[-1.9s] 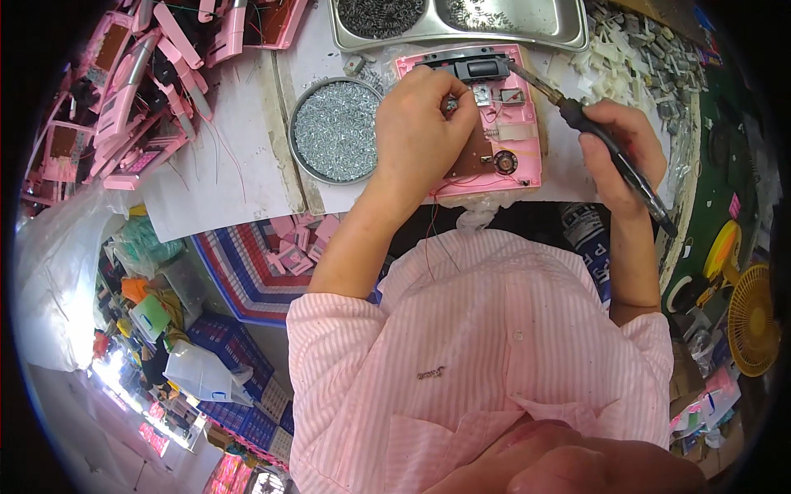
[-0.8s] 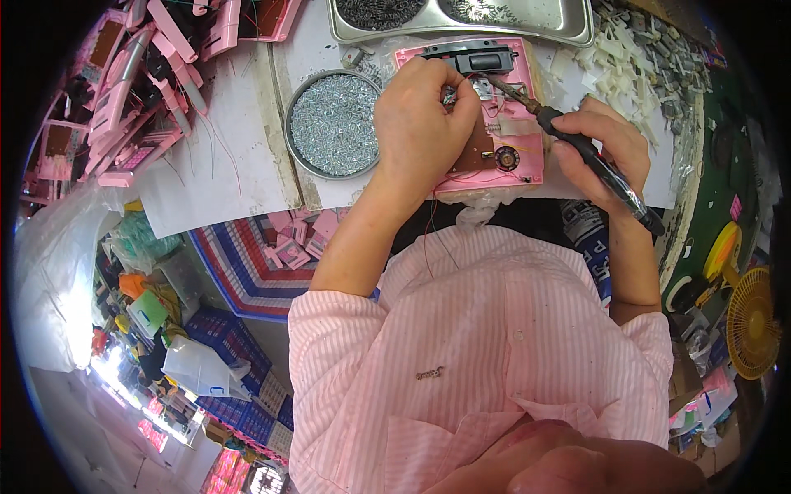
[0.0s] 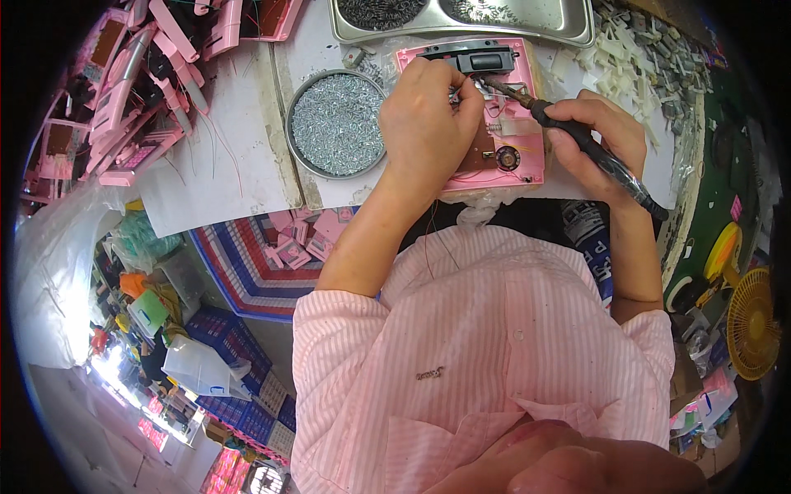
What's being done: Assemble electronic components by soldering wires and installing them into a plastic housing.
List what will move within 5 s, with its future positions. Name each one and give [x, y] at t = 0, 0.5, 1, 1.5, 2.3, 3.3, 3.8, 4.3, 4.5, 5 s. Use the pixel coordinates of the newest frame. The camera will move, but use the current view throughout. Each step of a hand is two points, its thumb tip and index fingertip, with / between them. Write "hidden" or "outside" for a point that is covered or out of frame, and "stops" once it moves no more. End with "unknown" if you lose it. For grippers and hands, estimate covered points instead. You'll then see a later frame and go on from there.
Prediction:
black soldering iron: [573, 131] [586, 138] [579, 135] [572, 130] [587, 138] [612, 146] [656, 168] [561, 119] [593, 142] [604, 207]
left hand: [466, 86]/[456, 90] [466, 86]/[457, 88] [466, 83]/[457, 85] [468, 83]/[458, 84] [466, 85]/[457, 87] [461, 84]/[452, 84] [519, 155]/[522, 145] [506, 139]/[504, 132] [510, 142]/[512, 134] [510, 149]/[510, 144]
right hand: [553, 135]/[552, 109] [566, 145]/[570, 118] [558, 141]/[559, 114] [551, 136]/[550, 107] [569, 145]/[572, 120] [594, 151]/[601, 126] [644, 172]/[657, 148] [539, 142]/[551, 98] [565, 153]/[578, 119] [585, 207]/[588, 192]

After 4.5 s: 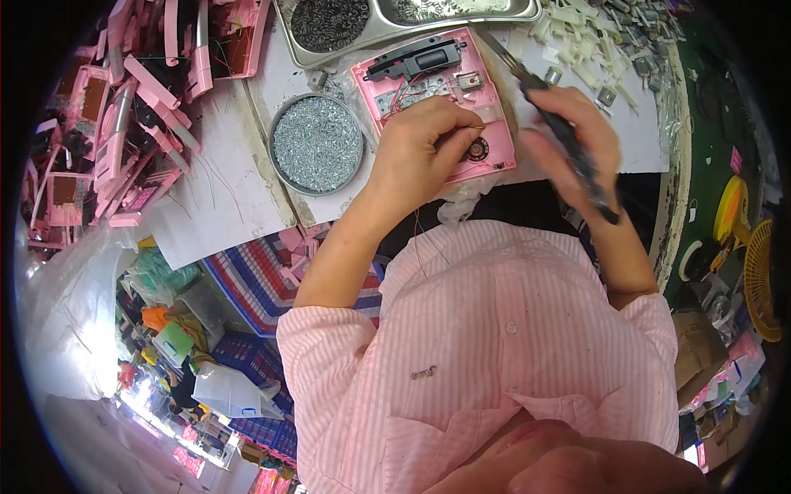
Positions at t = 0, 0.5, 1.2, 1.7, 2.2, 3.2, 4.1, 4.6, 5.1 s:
black soldering iron: [554, 115] [581, 180] [598, 170] [581, 179] [578, 180] [763, 211] hidden hidden hidden
pink housing with circuit board and wires: [434, 105] [434, 105] [434, 105] [434, 105] [434, 105] [434, 105] [434, 105] [442, 115] [444, 119]
left hand: [475, 132]/[475, 124] [478, 139]/[476, 134] [472, 146]/[477, 134] [462, 155]/[482, 140] [465, 157]/[483, 139] [459, 153]/[478, 135] [462, 136]/[476, 114] [441, 101]/[449, 85] [435, 106]/[444, 88]
right hand: [530, 131]/[531, 94] [562, 183]/[560, 167] [579, 176]/[579, 155] [564, 185]/[563, 167] [557, 186]/[555, 170] [765, 192]/[767, 192] [488, 159]/[487, 128] [477, 80]/[496, 74] [469, 90]/[478, 82]

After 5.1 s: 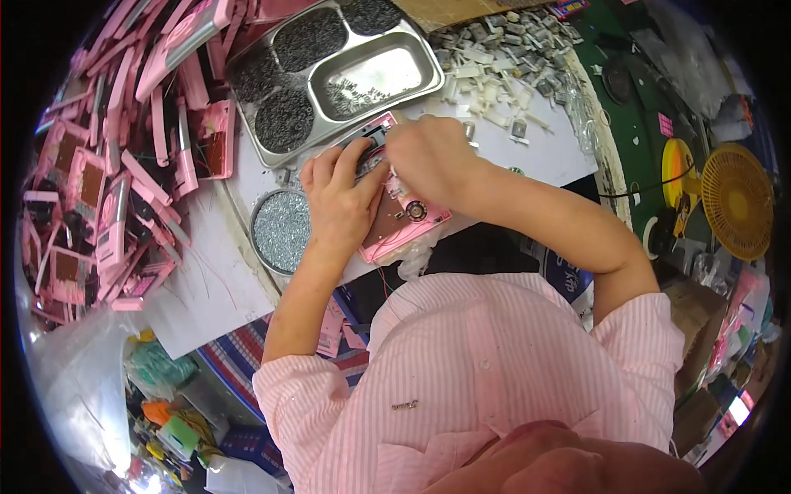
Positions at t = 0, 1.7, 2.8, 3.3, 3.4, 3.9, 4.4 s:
gray electric screwdriver: hidden hidden hidden hidden hidden [393, 24] [499, 128]
left hand: [379, 182]/[382, 166] [380, 206]/[373, 162] [361, 200]/[312, 162] [365, 231]/[340, 206] [355, 236]/[335, 213] [309, 224]/[302, 233] [392, 219]/[389, 216]

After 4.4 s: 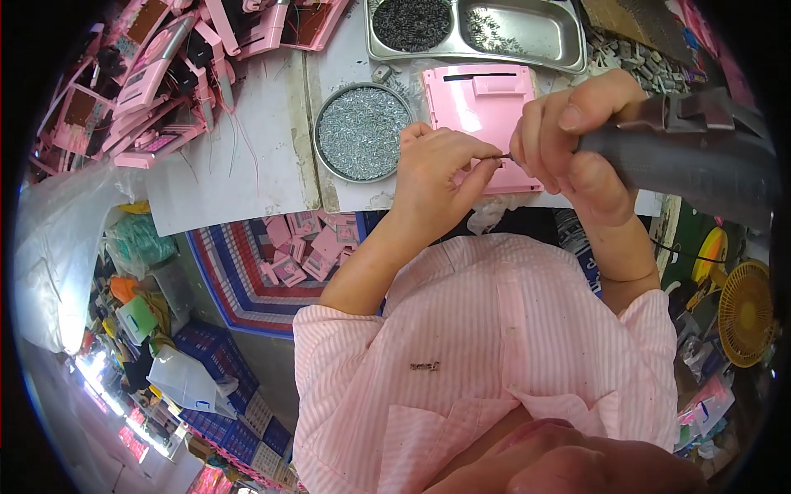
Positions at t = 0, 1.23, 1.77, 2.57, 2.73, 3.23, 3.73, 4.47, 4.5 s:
gray electric screwdriver: [667, 151] [655, 244] [710, 239] [709, 254] [705, 203] [672, 131] [656, 144] [682, 148] [680, 145]
left hand: [494, 167]/[494, 162] [443, 149]/[429, 143] [532, 210]/[527, 199] [534, 189]/[525, 185] [524, 175]/[511, 174] [519, 179]/[505, 177] [521, 178]/[517, 170] [521, 152]/[520, 143] [517, 148]/[517, 137]
right hand: [587, 181]/[569, 104] [561, 219]/[577, 202] [684, 276]/[681, 204] [674, 285]/[675, 214] [658, 203]/[651, 142] [592, 121]/[591, 88] [552, 122]/[574, 105] [616, 159]/[619, 112] [615, 151]/[617, 105]

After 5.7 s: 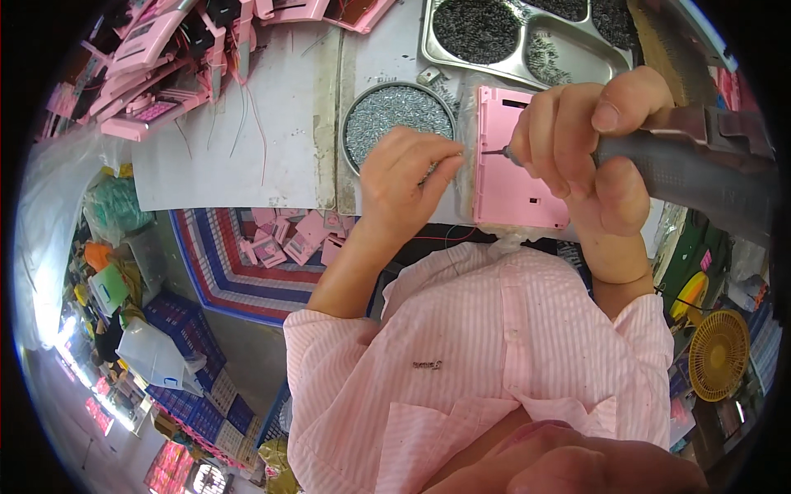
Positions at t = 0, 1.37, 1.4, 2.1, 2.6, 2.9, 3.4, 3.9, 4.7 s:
pink housing with circuit board and wires: [524, 162] [524, 162] [524, 162] [524, 162] [524, 162] [524, 162] [524, 162] [528, 157] [316, 230]
pink plastic back cover: [524, 158] [524, 158] [524, 158] [524, 158] [524, 158] [524, 158] [524, 158] [530, 154] [315, 227]
gray electric screwdriver: [680, 169] [606, 63] [606, 64] [642, 142] [591, 128] [658, 156] [632, 261] [574, 290] [731, 280]
left hand: [458, 158]/[456, 150] [457, 141]/[444, 140] [458, 140]/[448, 138] [479, 148]/[474, 138] [424, 138]/[421, 133] [460, 157]/[458, 150] [472, 197]/[477, 183] [517, 132]/[529, 111] [322, 228]/[311, 235]
right hand: [631, 208]/[598, 125] [492, 62]/[509, 53] [491, 62]/[508, 54] [534, 151]/[534, 103] [464, 133]/[489, 121] [552, 168]/[539, 118] [540, 262]/[546, 207] [478, 253]/[493, 241] [676, 299]/[693, 217]

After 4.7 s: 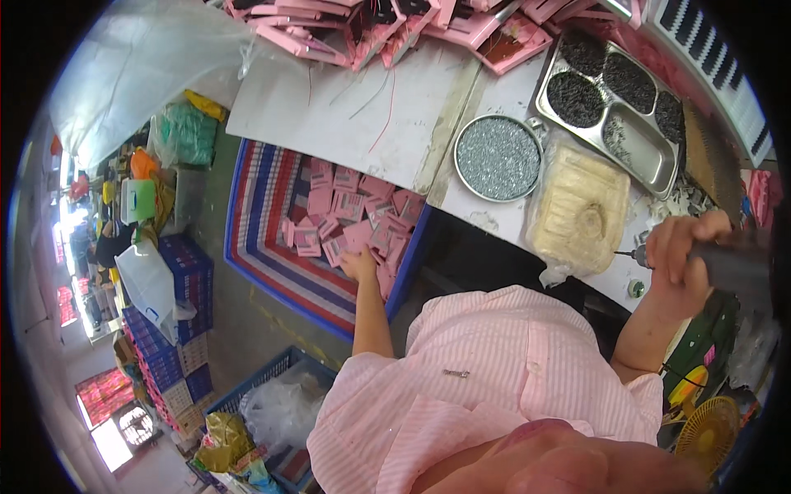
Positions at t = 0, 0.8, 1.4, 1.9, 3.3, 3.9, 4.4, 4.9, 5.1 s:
gray electric screwdriver: [729, 264] [744, 147] hidden hidden hidden hidden hidden hidden hidden
pink housing with circuit board and wires: hidden outside [590, 221] [576, 210] stops
left hand: [365, 239]/[351, 242] outside [593, 155]/[599, 117] [555, 273]/[571, 254] [546, 298]/[564, 291] [552, 274]/[564, 264] [526, 232]/[528, 228] [502, 275]/[514, 267] [517, 249]/[527, 237]
right hand: [693, 274]/[699, 222] [687, 222]/[730, 209] [662, 201]/[612, 173] [611, 196]/[614, 199] [573, 279]/[580, 252] [570, 281]/[573, 253] [563, 279]/[566, 250] [530, 256]/[540, 255] [530, 261]/[541, 255]

